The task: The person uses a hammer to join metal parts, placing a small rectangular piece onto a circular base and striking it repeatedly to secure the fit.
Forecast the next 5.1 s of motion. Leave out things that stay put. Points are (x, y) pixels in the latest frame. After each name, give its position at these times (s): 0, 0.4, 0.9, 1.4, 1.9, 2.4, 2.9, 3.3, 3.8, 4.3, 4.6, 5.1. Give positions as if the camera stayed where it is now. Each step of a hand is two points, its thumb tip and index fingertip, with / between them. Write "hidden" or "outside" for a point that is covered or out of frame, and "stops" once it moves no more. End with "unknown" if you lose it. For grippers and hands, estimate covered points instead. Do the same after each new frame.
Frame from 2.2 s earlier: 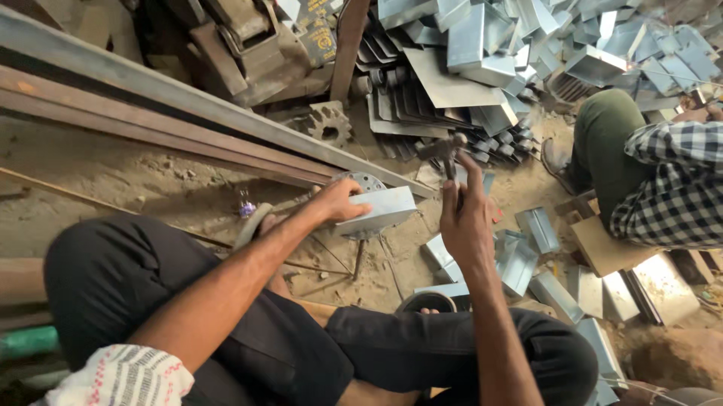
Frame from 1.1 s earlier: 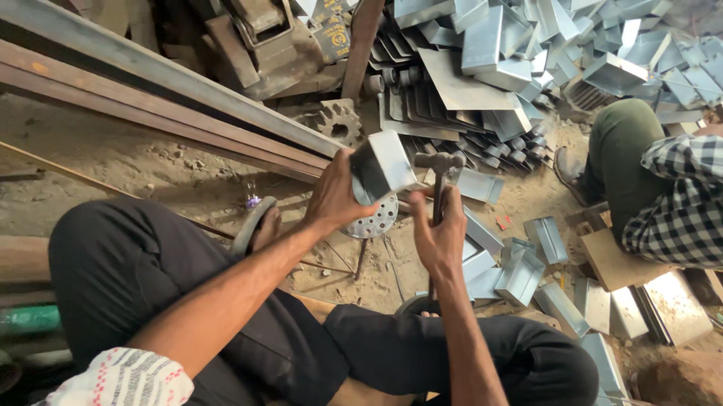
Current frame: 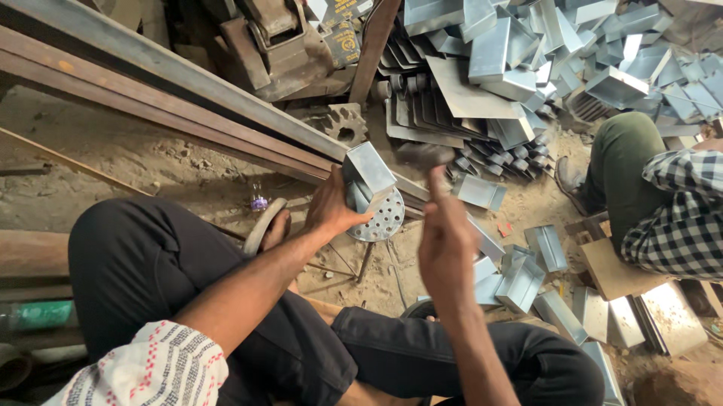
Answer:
rectangular sheet-metal box: (368, 177) (375, 180) (372, 190) (374, 200) (371, 202) (372, 201) (365, 195) (365, 202) (369, 204) (374, 200) (370, 204) (372, 212)
hammer: (434, 180) (437, 201) (459, 209) (430, 206) (420, 194) (455, 178) (433, 200) (437, 182) (491, 134) (463, 174) (431, 209) (413, 219)
left hand: (372, 213)/(341, 167) (369, 213)/(349, 168) (350, 218)/(357, 168) (351, 194)/(356, 184) (353, 189)/(356, 185) (352, 189)/(354, 185) (369, 192)/(356, 174) (365, 187)/(362, 175) (370, 193)/(364, 180) (370, 192)/(366, 184) (377, 197)/(373, 180) (389, 213)/(364, 185)
right hand: (431, 202)/(433, 168) (433, 213)/(446, 183) (454, 214)/(468, 192) (427, 213)/(432, 206) (417, 202)/(419, 197) (429, 186)/(433, 184) (427, 206)/(429, 208) (429, 197)/(428, 195) (474, 153)/(469, 155) (462, 186)/(458, 196) (417, 200)/(417, 210) (393, 212)/(404, 217)

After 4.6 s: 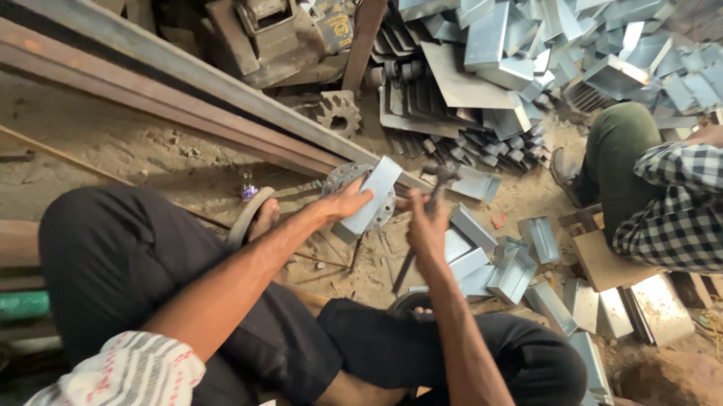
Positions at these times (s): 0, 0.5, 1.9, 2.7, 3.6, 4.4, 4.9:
rectangular sheet-metal box: (368, 198) (370, 207) (356, 199) (363, 209) (389, 239) (354, 197) (357, 202)
hammer: (430, 203) (412, 213) (420, 217) (423, 213) (446, 218) (438, 188) (433, 197)
perforated round metal base: (359, 197) (359, 197) (359, 197) (367, 201) (379, 222) (382, 230) (382, 230)
left hand: (375, 192)/(371, 174) (388, 207)/(362, 179) (360, 184)/(347, 189) (365, 197)/(331, 192) (409, 240)/(373, 200) (358, 199)/(373, 185) (363, 195)/(366, 183)
right hand: (416, 193)/(416, 204) (392, 206)/(403, 211) (400, 197)/(399, 205) (399, 195)/(408, 204) (417, 202)/(431, 214) (437, 190)/(431, 201) (431, 213)/(435, 214)

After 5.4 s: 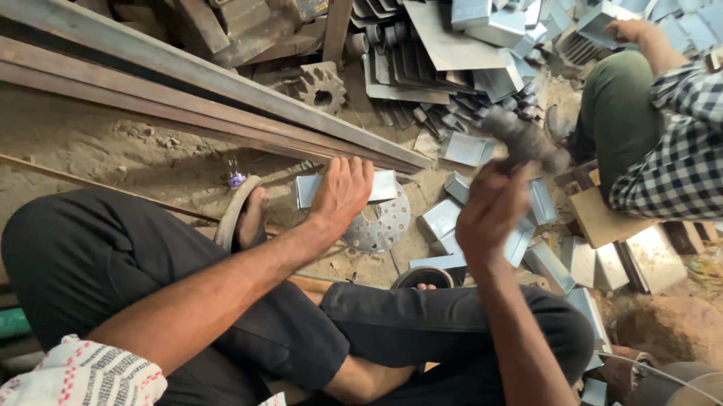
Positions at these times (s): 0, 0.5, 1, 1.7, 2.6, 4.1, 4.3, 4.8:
rectangular sheet-metal box: (346, 188) (356, 203) (359, 197) (362, 190) (370, 191) (369, 188) (371, 185) (373, 197)
hammer: (509, 164) (424, 181) (408, 192) (403, 199) (407, 226) (489, 193) (441, 172) (435, 188)
left hand: (357, 180)/(356, 173) (378, 187)/(354, 160) (372, 187)/(354, 175) (367, 174)/(351, 162) (372, 176)/(353, 174) (374, 178)/(366, 173) (375, 180)/(361, 170) (385, 192)/(359, 155)
right hand: (475, 175)/(469, 178) (425, 186)/(433, 193) (409, 201)/(417, 202) (404, 216)/(409, 204) (414, 243)/(414, 228) (467, 198)/(466, 205) (440, 198)/(442, 193) (404, 177)/(422, 179)

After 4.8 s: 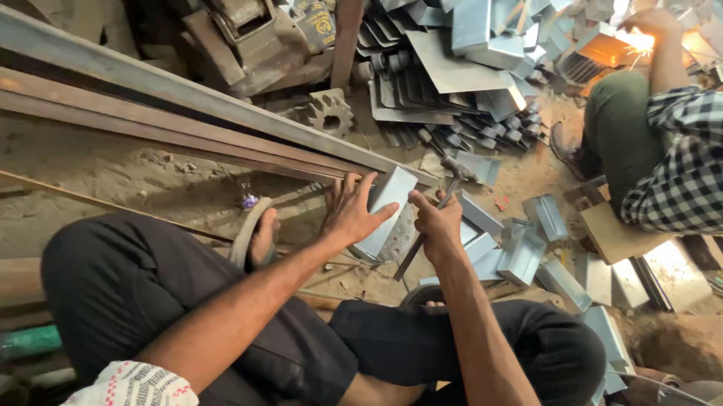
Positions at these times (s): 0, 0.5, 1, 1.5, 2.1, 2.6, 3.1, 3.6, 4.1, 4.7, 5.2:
rectangular sheet-metal box: (383, 212) (381, 159) (379, 170) (381, 172) (380, 167) (385, 169) (385, 174) (361, 213) (358, 201) stops
hammer: (443, 203) (456, 173) (449, 190) (477, 183) (491, 193) (495, 193) (480, 174) (431, 186) (467, 171) (480, 175) (447, 183)
left hand: (394, 207)/(368, 173) (400, 195)/(357, 132) (391, 199)/(362, 141) (392, 202)/(367, 144) (390, 199)/(364, 141) (393, 203)/(369, 145) (394, 206)/(370, 141) (382, 212)/(371, 178) (364, 192)/(365, 183) stops
right hand: (413, 193)/(431, 194) (437, 187)/(450, 166) (453, 219)/(453, 178) (475, 220)/(465, 188) (483, 222)/(498, 187) (490, 214)/(504, 178) (481, 188)/(495, 153) (429, 192)/(435, 194) (461, 182)/(462, 182) (464, 191)/(472, 177) (441, 187)/(442, 187)

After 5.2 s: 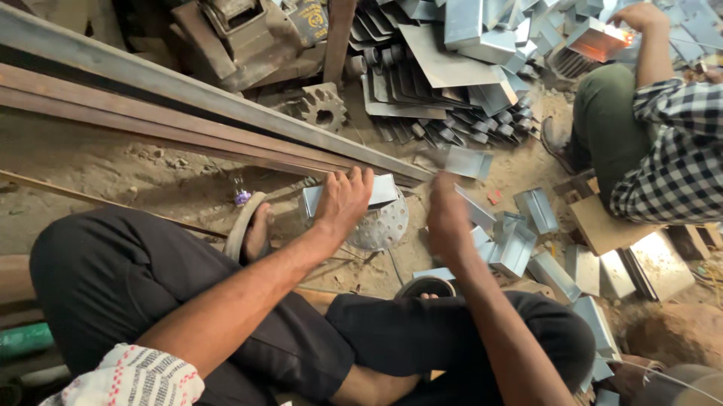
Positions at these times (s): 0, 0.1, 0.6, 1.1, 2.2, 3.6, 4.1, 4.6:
rectangular sheet-metal box: (350, 195) (350, 193) (348, 194) (353, 225) (341, 196) (359, 155) (368, 165) (368, 168)
hammer: (441, 178) (415, 183) (462, 169) (457, 166) (441, 181) (428, 194) (433, 190) (440, 190)
left hand: (358, 185)/(358, 176) (359, 184)/(359, 177) (380, 200)/(364, 164) (377, 223)/(358, 186) (353, 165)/(346, 170) (376, 190)/(334, 129) (378, 200)/(352, 139) (377, 200)/(356, 145)
right hand: (434, 182)/(435, 182) (414, 199)/(419, 199) (456, 174)/(454, 176) (454, 171)/(446, 172) (432, 185)/(431, 183) (433, 213)/(439, 184) (438, 228)/(435, 186) (443, 230)/(444, 192)

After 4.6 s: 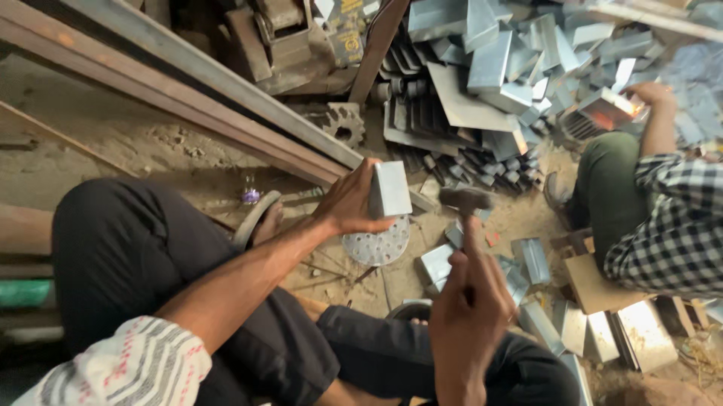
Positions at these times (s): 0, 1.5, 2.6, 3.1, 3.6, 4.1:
rectangular sheet-metal box: (389, 191) (392, 176) (392, 194) (368, 193) (374, 201) (382, 179)
hammer: (467, 223) (446, 254) (439, 251) stops
left hand: (392, 222)/(380, 166) (406, 212)/(409, 170) (413, 207)/(385, 145) (371, 153)/(381, 174) (369, 144)/(388, 173) (403, 181)/(369, 137)
right hand: (463, 262)/(470, 226) (456, 238)/(454, 238) (449, 232)/(445, 237) (444, 226)/(440, 233) stops

